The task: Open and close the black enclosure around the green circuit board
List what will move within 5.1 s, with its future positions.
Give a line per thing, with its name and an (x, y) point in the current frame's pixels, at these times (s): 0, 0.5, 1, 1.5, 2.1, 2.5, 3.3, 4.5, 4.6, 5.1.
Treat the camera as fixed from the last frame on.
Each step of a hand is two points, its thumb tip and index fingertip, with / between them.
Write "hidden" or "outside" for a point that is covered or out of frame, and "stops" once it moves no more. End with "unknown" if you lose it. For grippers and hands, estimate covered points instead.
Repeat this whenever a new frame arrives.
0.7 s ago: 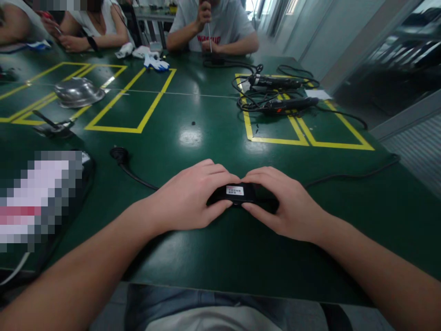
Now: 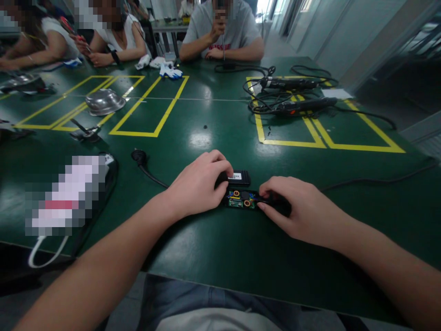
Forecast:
black enclosure lid with white label: (236, 177) (235, 177) (235, 177) (235, 177) (245, 198) (244, 198) (235, 180) stops
left hand: (223, 181)/(228, 181) (224, 200)/(222, 201) (219, 201)/(219, 203) (226, 183)/(237, 175) (232, 208)/(243, 196) (232, 208)/(244, 196) (224, 185)/(226, 184) (215, 204)/(213, 207) (218, 203)/(215, 203) (226, 187)/(235, 172)
right hand: (262, 203)/(261, 202) (262, 203)/(262, 204) (262, 203)/(265, 208) (264, 205)/(260, 196) (253, 209)/(252, 197) (251, 211)/(252, 199) (261, 203)/(259, 200) (263, 202)/(265, 207) (263, 202)/(265, 207) (273, 203)/(257, 187)

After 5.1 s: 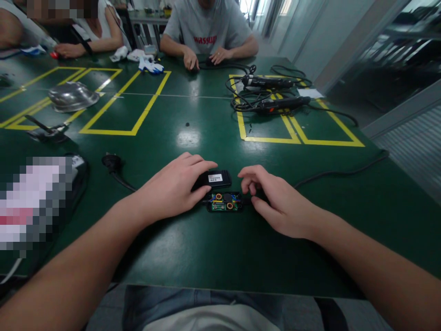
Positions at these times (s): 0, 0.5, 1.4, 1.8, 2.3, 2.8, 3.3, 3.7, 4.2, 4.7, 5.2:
black enclosure lid with white label: (215, 178) (227, 199) (228, 200) (219, 180) (220, 184) (220, 184) (220, 184) (220, 184) (220, 184) (214, 177) (222, 188)
left hand: (209, 186)/(218, 171) (215, 209)/(226, 199) (216, 210)/(225, 198) (212, 188)/(216, 179) (206, 208)/(201, 205) (204, 206)/(199, 210) (200, 207)/(197, 215) (198, 207)/(193, 213) (195, 204)/(191, 206) (204, 184)/(210, 181) (210, 198)/(220, 188)
right hand: (254, 199)/(238, 184) (238, 210)/(238, 199) (237, 211)/(238, 199) (241, 206)/(243, 196) (246, 207)/(246, 206) (255, 209)/(253, 207) (254, 208)/(251, 207) (254, 209)/(250, 206) (250, 208)/(247, 207) (250, 208)/(247, 205) (249, 211)/(242, 194)

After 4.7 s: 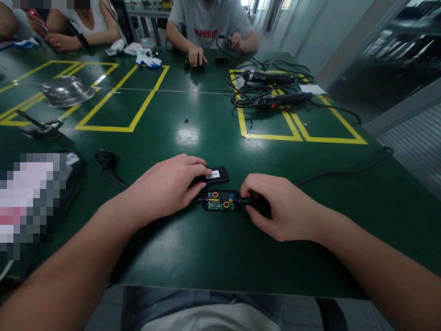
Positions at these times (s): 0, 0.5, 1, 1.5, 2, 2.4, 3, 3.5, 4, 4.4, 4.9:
black enclosure lid with white label: (214, 175) (222, 186) (224, 198) (225, 198) (225, 198) (225, 198) (214, 175) stops
left hand: (203, 182)/(210, 179) (210, 196)/(220, 186) (210, 208)/(225, 198) (212, 208)/(227, 197) (211, 208)/(227, 197) (212, 208)/(225, 197) (204, 182)/(209, 174) (202, 200)/(200, 201) (203, 192)/(200, 199) (200, 198)/(197, 204) (199, 197)/(197, 203)
right hand: (251, 206)/(247, 203) (249, 210)/(242, 192) (238, 211)/(236, 199) (237, 211)/(233, 198) (237, 211)/(232, 198) (238, 211)/(233, 198) (245, 206)/(247, 198) (243, 202)/(244, 202) (250, 199)/(250, 202) (248, 202)/(249, 205) (245, 199)/(248, 206)

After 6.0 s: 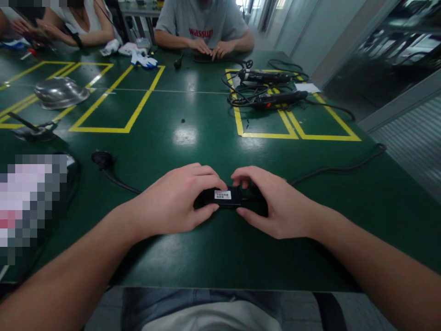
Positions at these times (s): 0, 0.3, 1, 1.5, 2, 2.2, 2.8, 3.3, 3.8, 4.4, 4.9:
black enclosure lid with white label: (224, 195) (222, 196) (222, 196) (222, 196) (222, 196) (222, 196) (213, 176) (214, 179) (214, 179) (214, 179) (213, 175)
left hand: (214, 203)/(225, 196) (213, 204)/(225, 195) (214, 206)/(225, 197) (214, 205)/(224, 196) (215, 205)/(225, 196) (215, 205)/(225, 196) (209, 179)/(216, 174) (199, 201)/(197, 202) (197, 199)/(195, 202) (195, 199)/(192, 204) (200, 179)/(214, 178)
right hand: (240, 209)/(231, 186) (232, 208)/(228, 195) (231, 208)/(229, 196) (231, 207)/(228, 196) (230, 207)/(229, 196) (230, 208)/(228, 195) (239, 201)/(241, 198) (241, 203)/(240, 203) (249, 200)/(246, 204) (242, 199)/(246, 203) (243, 200)/(246, 204)

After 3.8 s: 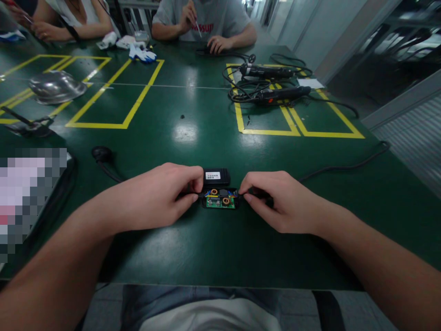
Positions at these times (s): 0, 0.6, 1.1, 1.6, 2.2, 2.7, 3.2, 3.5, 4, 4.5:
black enclosure lid with white label: (214, 177) (214, 177) (212, 172) (221, 173) (221, 195) (222, 192) (210, 173) stops
left hand: (196, 197)/(194, 199) (194, 196)/(191, 201) (199, 176)/(214, 175) (207, 186)/(221, 175) (207, 203)/(219, 201) (210, 202)/(224, 194) (199, 176)/(210, 168) (205, 180)/(205, 180) (200, 198)/(197, 198) (195, 197)/(195, 198)
right hand: (248, 198)/(246, 201) (241, 196)/(245, 200) (243, 197)/(245, 201) (244, 197)/(247, 198) (234, 206)/(233, 193) (232, 204)/(233, 194) (238, 197)/(241, 192) (240, 197)/(241, 197) (239, 196)/(240, 197) (245, 196)/(243, 197)

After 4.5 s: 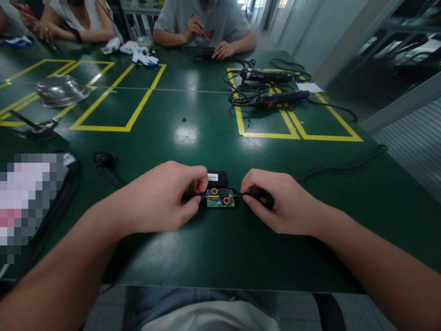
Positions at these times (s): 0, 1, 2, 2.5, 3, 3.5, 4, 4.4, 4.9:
black enclosure lid with white label: (212, 178) (211, 176) (224, 197) (222, 196) (221, 181) (216, 179) stops
left hand: (197, 199)/(197, 201) (203, 181)/(217, 164) (211, 205)/(222, 197) (209, 207)/(221, 197) (207, 189)/(211, 182) (206, 192)/(203, 193) (203, 202)/(199, 206) (197, 202)/(197, 208) (197, 202)/(196, 207)
right hand: (246, 198)/(244, 200) (242, 199)/(238, 199) (235, 207)/(230, 192) (232, 209)/(231, 196) (236, 202)/(243, 186) (240, 201)/(240, 202) (240, 202)/(241, 203) (244, 201)/(243, 204) (243, 201)/(245, 206)

